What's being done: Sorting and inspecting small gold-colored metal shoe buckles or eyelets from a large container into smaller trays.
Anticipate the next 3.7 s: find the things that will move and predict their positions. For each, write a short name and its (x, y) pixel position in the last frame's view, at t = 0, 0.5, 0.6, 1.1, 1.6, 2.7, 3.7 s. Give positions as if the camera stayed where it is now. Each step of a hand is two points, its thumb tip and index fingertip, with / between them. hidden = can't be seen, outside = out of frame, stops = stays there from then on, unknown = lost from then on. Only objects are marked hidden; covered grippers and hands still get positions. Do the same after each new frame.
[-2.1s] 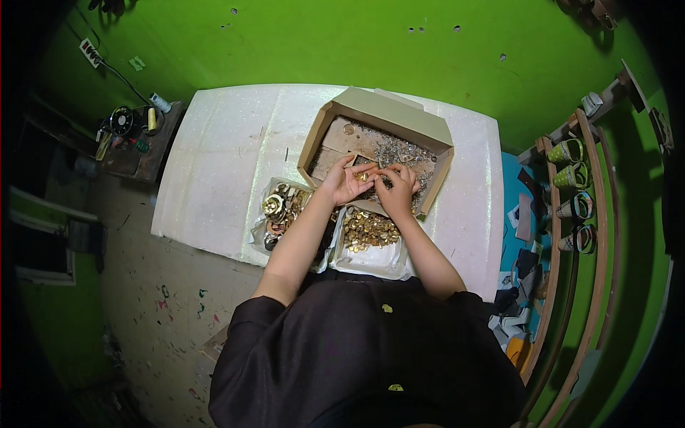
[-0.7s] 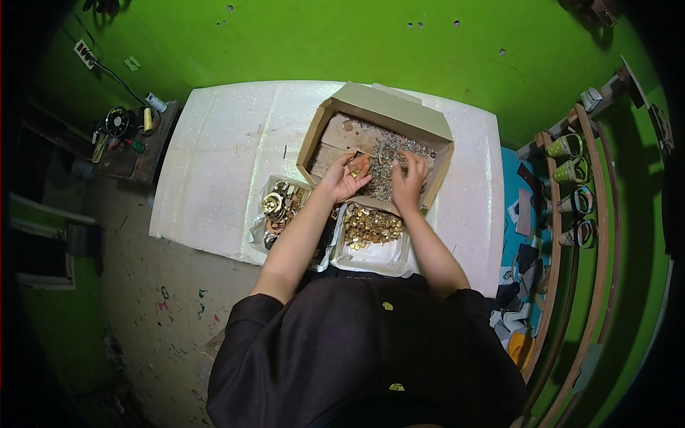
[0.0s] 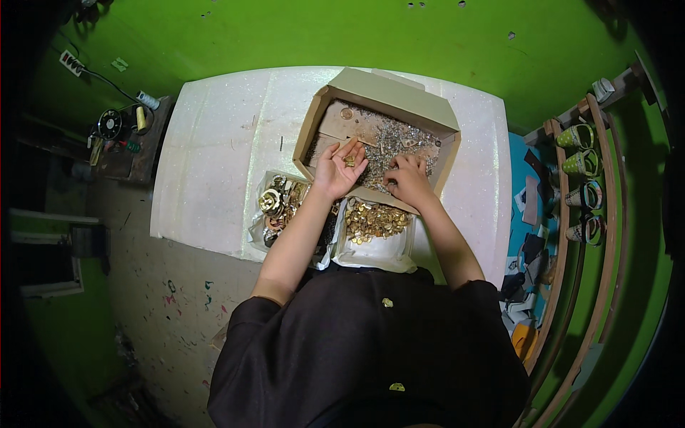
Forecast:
right hand: (392, 189)/(388, 184) (383, 187)/(381, 182) (382, 185)/(382, 180) (381, 185)/(381, 180) (383, 160)/(386, 159) (367, 161)/(368, 153) (378, 186)/(373, 180)

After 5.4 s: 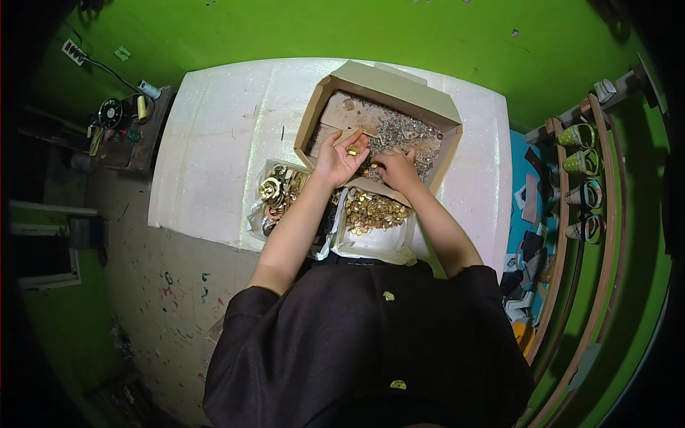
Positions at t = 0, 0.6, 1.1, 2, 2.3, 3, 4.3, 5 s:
right hand: (382, 169)/(375, 163) (380, 160)/(382, 152) (378, 148)/(381, 140) (377, 170)/(376, 161) (380, 168)/(378, 161) (379, 165)/(377, 160) stops

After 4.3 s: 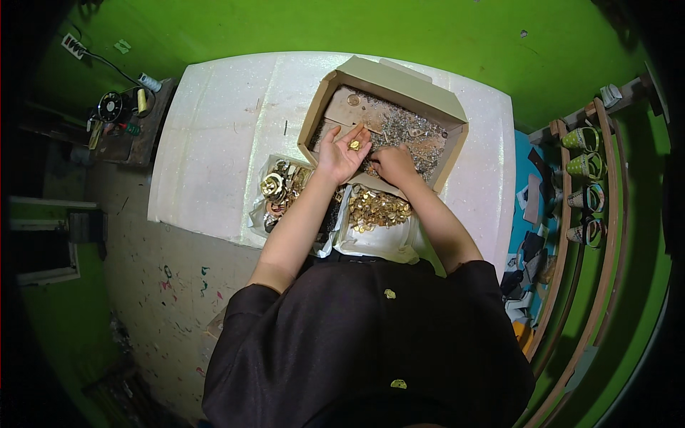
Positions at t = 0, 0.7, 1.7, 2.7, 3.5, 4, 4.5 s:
small bunch of gold metal pieces: (354, 144) (355, 145) (364, 151) (359, 145) (353, 188) (366, 202) hidden
left hand: (340, 127)/(362, 126) (340, 126)/(361, 126) (356, 132)/(377, 135) (348, 128)/(370, 129) (341, 164)/(369, 168) (351, 173)/(379, 193) (356, 170)/(381, 194)
right hand: (377, 166)/(375, 161) (379, 162)/(379, 161) (391, 147)/(388, 149) (391, 161)/(386, 157) (393, 201)/(380, 191) (414, 190)/(406, 180) (415, 193)/(407, 183)

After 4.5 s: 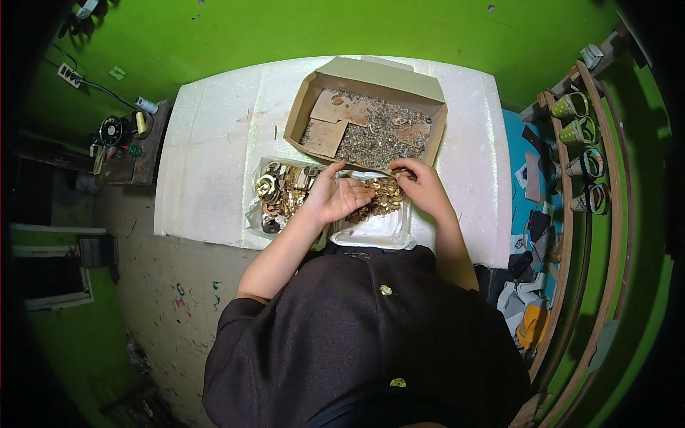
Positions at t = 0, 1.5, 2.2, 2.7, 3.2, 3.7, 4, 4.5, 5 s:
left hand: (342, 163)/(371, 184) (320, 132)/(340, 132) (308, 132)/(331, 128) (304, 133)/(329, 126) unknown
right hand: (402, 177)/(393, 169) (394, 161)/(382, 157) (366, 161)/(357, 160) (363, 155)/(355, 152) (371, 162)/(370, 159) (369, 160)/(370, 157) (362, 153)/(366, 149) (374, 156)/(365, 155) (362, 140)/(360, 139)

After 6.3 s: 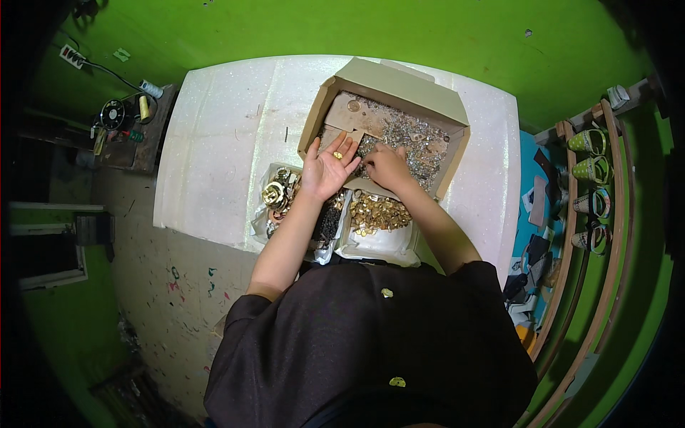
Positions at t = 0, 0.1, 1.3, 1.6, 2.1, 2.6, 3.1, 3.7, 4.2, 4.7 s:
right hand: (372, 170)/(368, 167) (369, 172)/(365, 167) (373, 164)/(374, 161) (377, 158)/(378, 150) (365, 140)/(369, 120) (400, 156)/(401, 137) (390, 172)/(381, 162) (413, 163)/(407, 160) (424, 152)/(422, 150) (399, 178)/(395, 178)

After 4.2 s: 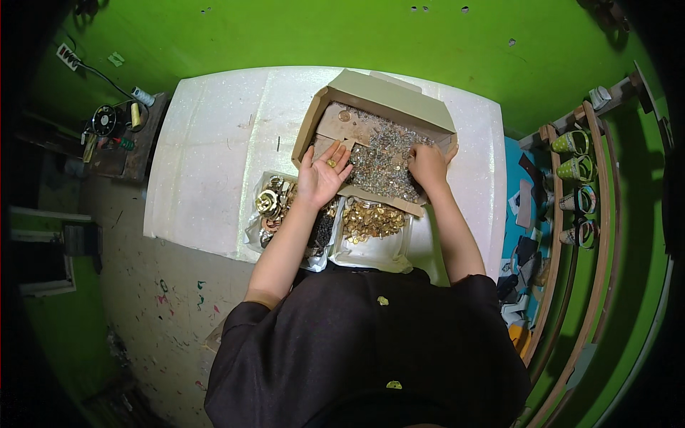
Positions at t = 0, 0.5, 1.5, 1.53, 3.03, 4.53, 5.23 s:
right hand: (413, 160)/(411, 158) (390, 186)/(385, 186) (383, 172)/(383, 169) (383, 172)/(383, 169) (405, 173)/(402, 168) (402, 161)/(401, 158) (387, 163)/(386, 150)

